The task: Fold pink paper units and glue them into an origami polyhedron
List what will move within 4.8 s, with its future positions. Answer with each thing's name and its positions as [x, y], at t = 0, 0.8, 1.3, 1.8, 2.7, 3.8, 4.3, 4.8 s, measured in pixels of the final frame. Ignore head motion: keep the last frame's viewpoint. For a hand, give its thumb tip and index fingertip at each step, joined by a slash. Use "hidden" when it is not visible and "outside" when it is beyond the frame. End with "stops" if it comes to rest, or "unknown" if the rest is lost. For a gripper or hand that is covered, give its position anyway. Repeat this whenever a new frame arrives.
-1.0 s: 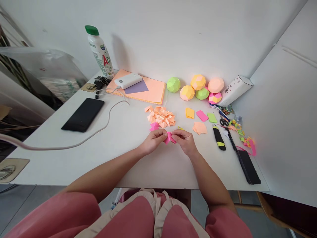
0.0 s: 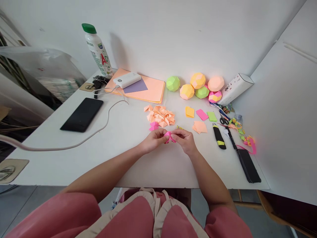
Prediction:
pink origami assembly: [169, 136] [166, 137] [166, 131] [165, 130] [167, 134] stops
small glue bottle with yellow label: [179, 128] [179, 128] [181, 128] [182, 129] [189, 129] [187, 134] stops
left hand: [171, 136]/[169, 140] [170, 135]/[168, 132] [170, 134]/[171, 134] [169, 133]/[167, 133] stops
right hand: [172, 136]/[171, 134] [171, 137]/[170, 132] [172, 135]/[172, 130] [181, 134]/[181, 128] [184, 135]/[188, 126] [180, 140]/[187, 131] [179, 141]/[186, 131] [181, 139]/[188, 129]

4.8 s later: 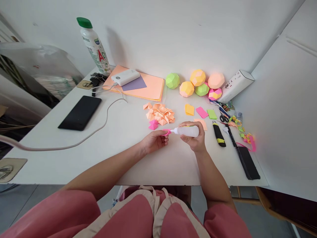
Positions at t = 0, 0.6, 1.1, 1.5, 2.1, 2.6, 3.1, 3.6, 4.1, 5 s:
pink origami assembly: [167, 133] [167, 132] [167, 132] [164, 130] [152, 128] [145, 123] [150, 127] [151, 127] [152, 131] [153, 132]
small glue bottle with yellow label: [188, 132] [185, 134] [192, 127] [204, 119] [202, 127] [192, 131] stops
folded pink paper unit: hidden hidden hidden hidden hidden [154, 125] [164, 128] [160, 133] [159, 134] [162, 135]
left hand: [168, 132]/[167, 134] [168, 131]/[166, 133] [167, 131]/[166, 133] [166, 128]/[162, 133] [152, 128]/[148, 133] [145, 121]/[144, 122] [152, 126]/[152, 130] [153, 128]/[155, 131] [156, 132]/[157, 135] [155, 131]/[154, 136]
right hand: [180, 136]/[188, 127] [178, 140]/[185, 130] [189, 131]/[193, 123] [200, 120]/[208, 116] [200, 131]/[202, 131] [160, 129]/[160, 126] [165, 129]/[162, 132] [161, 137]/[157, 139] [162, 137]/[162, 139] [165, 134]/[163, 136]

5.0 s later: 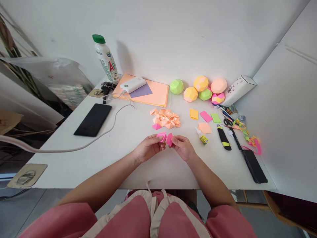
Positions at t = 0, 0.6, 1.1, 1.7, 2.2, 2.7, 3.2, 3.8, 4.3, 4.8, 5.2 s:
small glue bottle with yellow label: [202, 138] [202, 138] [202, 138] [202, 138] [202, 138] [202, 138] [202, 138] [202, 133] [200, 132] [185, 142] [188, 137]
left hand: [164, 137]/[163, 141] [163, 137]/[163, 142] [165, 138]/[165, 142] [165, 139]/[164, 143] [166, 141]/[166, 143] [168, 145]/[167, 144] [169, 145]/[168, 142] [166, 141]/[165, 143] [164, 141]/[167, 141] [166, 145]/[167, 145] [165, 144]/[168, 143]
right hand: [172, 139]/[170, 141] [172, 139]/[171, 142] [171, 139]/[168, 144] [171, 139]/[169, 143] [169, 140]/[169, 142] [170, 139]/[170, 143] [171, 139]/[171, 143] [201, 136]/[204, 129] [195, 136]/[199, 127] [182, 149]/[183, 138] [187, 141]/[186, 133]

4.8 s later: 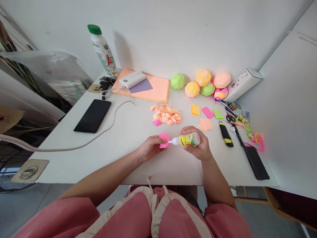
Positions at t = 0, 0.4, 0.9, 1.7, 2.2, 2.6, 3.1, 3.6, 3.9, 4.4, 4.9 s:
pink origami assembly: [164, 140] [164, 140] [163, 138] [162, 136] [159, 134] [158, 133] [158, 133] [158, 132] stops
small glue bottle with yellow label: [187, 139] [190, 135] [184, 129] [180, 131] [178, 133] [176, 133] stops
left hand: [167, 141]/[168, 141] [166, 141]/[169, 139] [165, 139]/[167, 137] [163, 137]/[164, 139] [161, 133]/[159, 136] [160, 133]/[159, 134] [160, 133]/[159, 134] [160, 133]/[159, 133] [159, 132]/[158, 134] [159, 132]/[157, 133] [158, 131]/[156, 131]
right hand: [183, 146]/[185, 135] [188, 138]/[188, 130] [188, 127]/[187, 121] [186, 128]/[181, 124] [183, 138]/[185, 130] [180, 140]/[185, 133] [179, 139]/[186, 133] [180, 139]/[186, 133] [180, 139]/[186, 133] [179, 138]/[184, 131] [180, 136]/[180, 129]

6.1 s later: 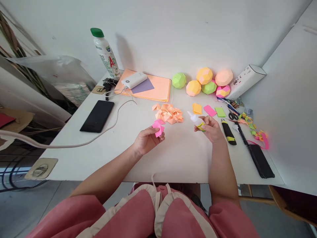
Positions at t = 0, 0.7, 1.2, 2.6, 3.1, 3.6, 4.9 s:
pink origami assembly: [158, 129] [150, 123] [150, 121] [160, 130] [163, 133] stops
small glue bottle with yellow label: [199, 122] [207, 128] stops
folded pink paper unit: [159, 121] [159, 121] [159, 121] [171, 135] [174, 136] [173, 136] [171, 137]
left hand: [159, 130]/[158, 130] [151, 122]/[148, 125] [150, 121]/[148, 124] [161, 130]/[164, 130] [165, 135]/[166, 135] stops
right hand: [200, 127]/[206, 125] [177, 129]/[175, 122] [168, 127]/[166, 123] [171, 138]/[171, 139] [174, 136]/[173, 141] [173, 137]/[171, 139] [171, 138]/[172, 143]

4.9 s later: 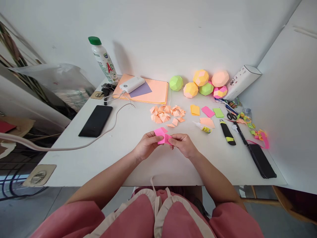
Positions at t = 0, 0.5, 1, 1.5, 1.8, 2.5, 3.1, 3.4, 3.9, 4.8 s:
small glue bottle with yellow label: [204, 128] [204, 128] [204, 128] [204, 128] [204, 128] [204, 128] [204, 128] [204, 128] [202, 126] [187, 130]
left hand: [163, 137]/[164, 137] [164, 137]/[167, 136] [165, 137]/[165, 138] [166, 137]/[165, 138] [166, 137]/[166, 138] [168, 143]/[168, 141] [168, 139]/[169, 137] [165, 136]/[164, 138] stops
right hand: [169, 140]/[170, 145] [169, 140]/[169, 145] [169, 139]/[169, 144] [168, 140]/[170, 146] [168, 139]/[169, 144] [168, 139]/[168, 143] [169, 138]/[168, 139] [179, 132]/[176, 132] [203, 129]/[201, 123] [190, 131]/[190, 124]

